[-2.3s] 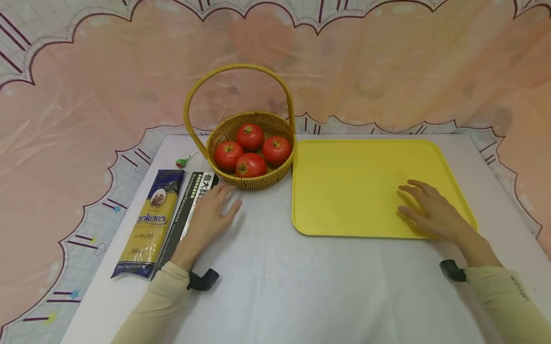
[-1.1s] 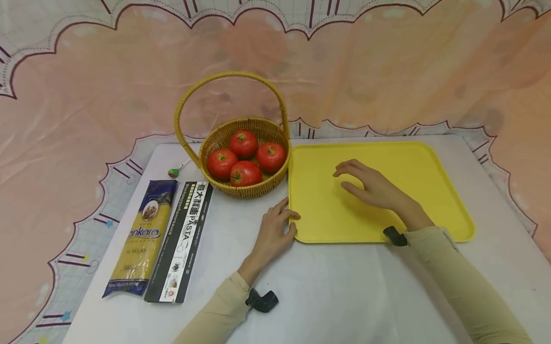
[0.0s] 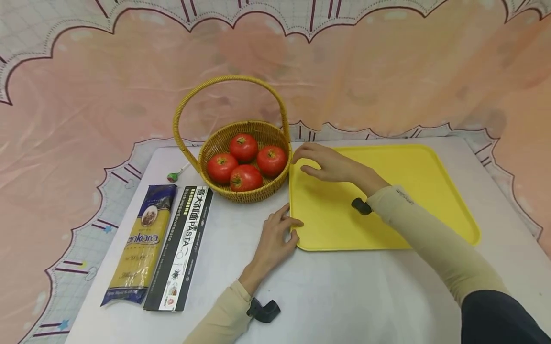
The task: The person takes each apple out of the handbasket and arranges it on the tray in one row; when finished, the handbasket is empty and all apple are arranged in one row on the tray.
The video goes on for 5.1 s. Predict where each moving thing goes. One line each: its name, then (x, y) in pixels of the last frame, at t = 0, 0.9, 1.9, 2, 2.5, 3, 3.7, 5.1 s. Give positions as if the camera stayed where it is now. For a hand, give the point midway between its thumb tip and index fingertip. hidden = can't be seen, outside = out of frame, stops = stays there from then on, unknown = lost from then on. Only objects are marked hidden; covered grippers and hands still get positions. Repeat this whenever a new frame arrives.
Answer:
red tomato-like apple: (271, 161) (271, 161) (268, 162) (268, 162) (267, 162) (266, 160) (270, 154) (315, 158)
right hand: (292, 167) (263, 162) (255, 170) (255, 170) (255, 170) (256, 166) (258, 158) (300, 164)

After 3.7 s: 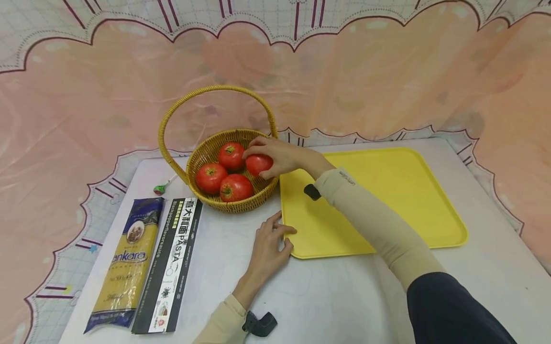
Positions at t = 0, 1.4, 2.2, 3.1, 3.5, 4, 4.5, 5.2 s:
red tomato-like apple: (259, 162) (304, 165) (316, 177) (316, 181) (317, 181) (322, 179) stops
right hand: (247, 166) (289, 171) (301, 182) (302, 185) (300, 184) (284, 174) (268, 175) (243, 184)

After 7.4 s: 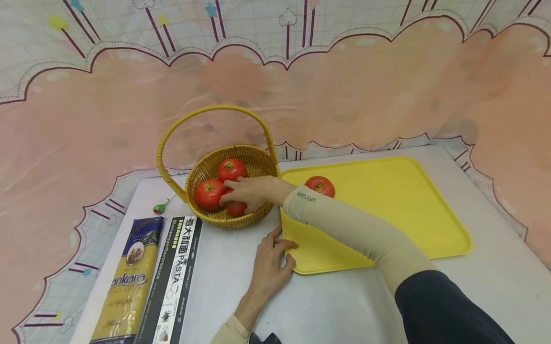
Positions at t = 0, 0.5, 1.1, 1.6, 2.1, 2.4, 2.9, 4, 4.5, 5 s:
red tomato-like apple: (237, 204) (238, 201) (242, 193) (247, 188) (258, 180) (265, 175) (277, 172) (311, 169) (325, 169) (336, 170)
right hand: (227, 209) (227, 206) (231, 197) (236, 192) (247, 185) (252, 178) (264, 177) (297, 172) (310, 171) (322, 173)

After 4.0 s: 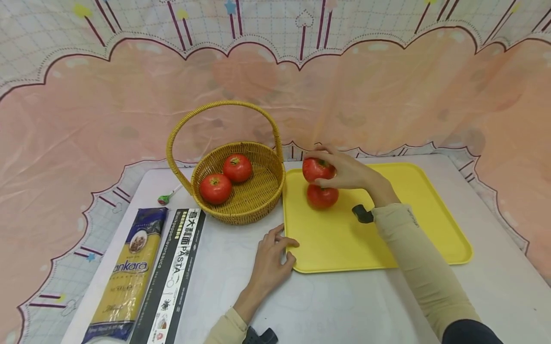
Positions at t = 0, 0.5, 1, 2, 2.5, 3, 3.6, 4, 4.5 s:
red tomato-like apple: (319, 169) (332, 170) (342, 172) (352, 182) (354, 186) stops
right hand: (304, 171) (317, 171) (328, 174) (340, 182) (340, 187) (340, 184) (338, 181) (334, 177) (317, 177)

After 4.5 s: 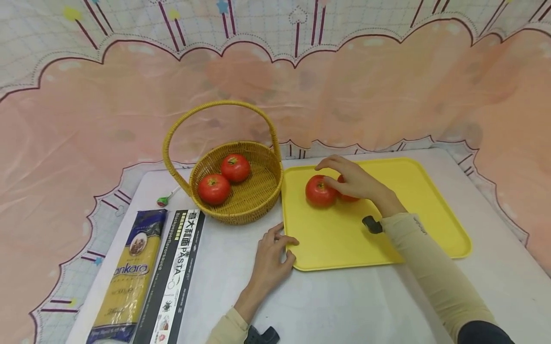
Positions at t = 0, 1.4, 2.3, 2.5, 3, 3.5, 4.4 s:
right hand: (314, 177) (266, 179) (246, 178) (241, 177) (231, 175) (220, 175) (228, 183)

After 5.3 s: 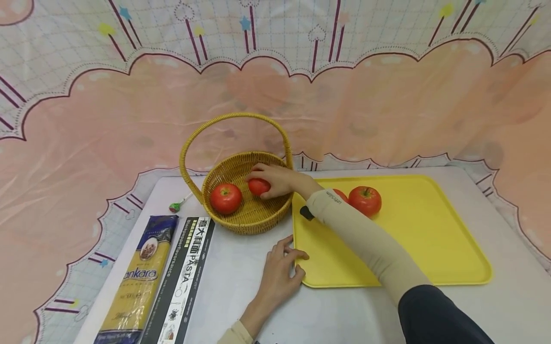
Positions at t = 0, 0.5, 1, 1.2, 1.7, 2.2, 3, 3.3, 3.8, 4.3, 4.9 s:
red tomato-like apple: (260, 183) (263, 181) (270, 179) (274, 179) (284, 179) (300, 181) (328, 187) (339, 184) (356, 183) (370, 183) (384, 186)
right hand: (247, 188) (250, 186) (257, 182) (259, 183) (269, 183) (286, 185) (312, 189) (322, 187) (339, 184) (352, 182) (368, 183)

